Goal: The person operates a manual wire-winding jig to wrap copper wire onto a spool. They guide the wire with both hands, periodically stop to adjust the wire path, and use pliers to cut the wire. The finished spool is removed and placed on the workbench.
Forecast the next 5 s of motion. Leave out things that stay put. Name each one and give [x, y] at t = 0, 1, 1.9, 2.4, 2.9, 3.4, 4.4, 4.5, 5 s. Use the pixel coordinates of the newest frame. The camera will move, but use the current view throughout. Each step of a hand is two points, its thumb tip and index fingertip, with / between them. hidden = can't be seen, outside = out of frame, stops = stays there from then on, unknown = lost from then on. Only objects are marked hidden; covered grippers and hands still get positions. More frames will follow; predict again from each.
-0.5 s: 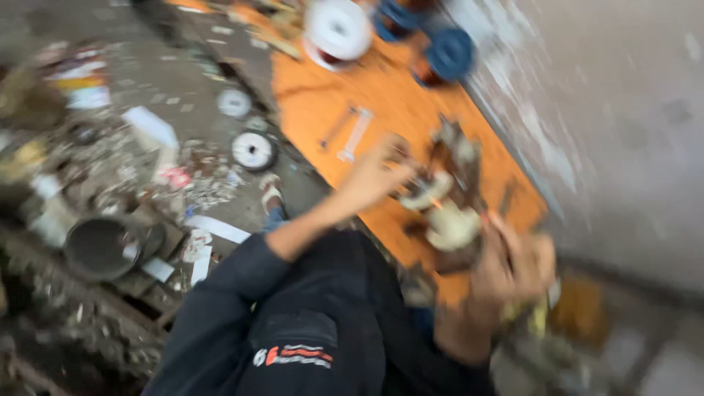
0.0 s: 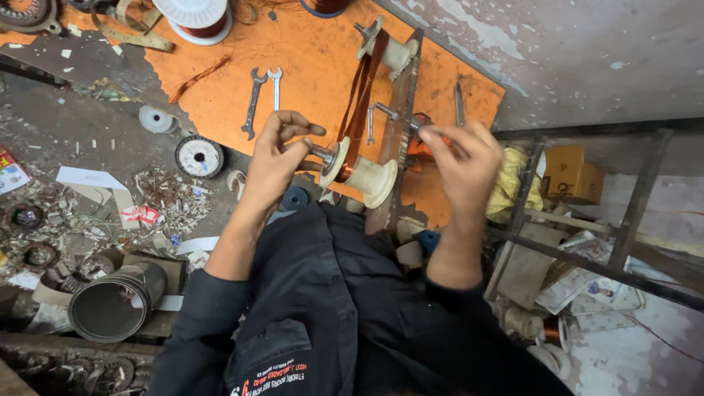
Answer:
wooden winding arm with two bobbins and copper coil: [391, 121] [411, 102] [378, 108] [385, 104] [390, 75] [372, 113] [375, 104] [375, 102] [391, 59]
orange crank handle of the winding jig: hidden [455, 172] [425, 160] [426, 157] [434, 171] [450, 163] [452, 120] [446, 119] [428, 135]
left hand: [307, 139]/[304, 121] [368, 141]/[372, 134] [296, 187]/[297, 185] [295, 190]/[297, 188] [299, 184]/[301, 182] [303, 163]/[306, 160] [297, 159]/[300, 159] [297, 158]/[301, 159] [302, 141]/[305, 141]
right hand: [424, 132]/[433, 124] [360, 173]/[367, 161] [416, 170]/[432, 156] [414, 173]/[427, 162] [422, 184]/[437, 190] [478, 149]/[477, 175] [474, 87]/[474, 109] [461, 88]/[465, 108] [423, 123]/[428, 132]

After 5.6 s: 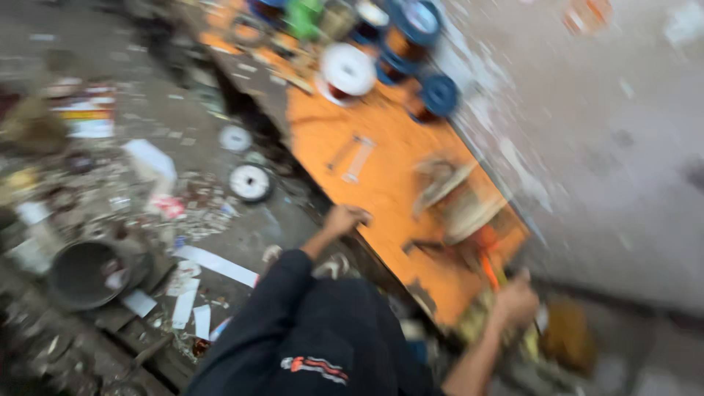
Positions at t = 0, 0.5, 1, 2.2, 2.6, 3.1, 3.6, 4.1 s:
wooden winding arm with two bobbins and copper coil: [460, 209] [436, 216] [438, 213] [466, 188] [456, 194] [454, 189] [459, 189] [467, 181]
orange crank handle of the winding jig: [491, 273] [507, 261] hidden [494, 244] [459, 262] [496, 269] [484, 265] [474, 261]
right hand: [526, 271]/[515, 296] [542, 243]/[531, 260] [471, 251]/[480, 260] [506, 229]/[507, 246] [462, 254]/[462, 268] [542, 244]/[524, 254] [504, 226]/[503, 240] [480, 246]/[475, 265]

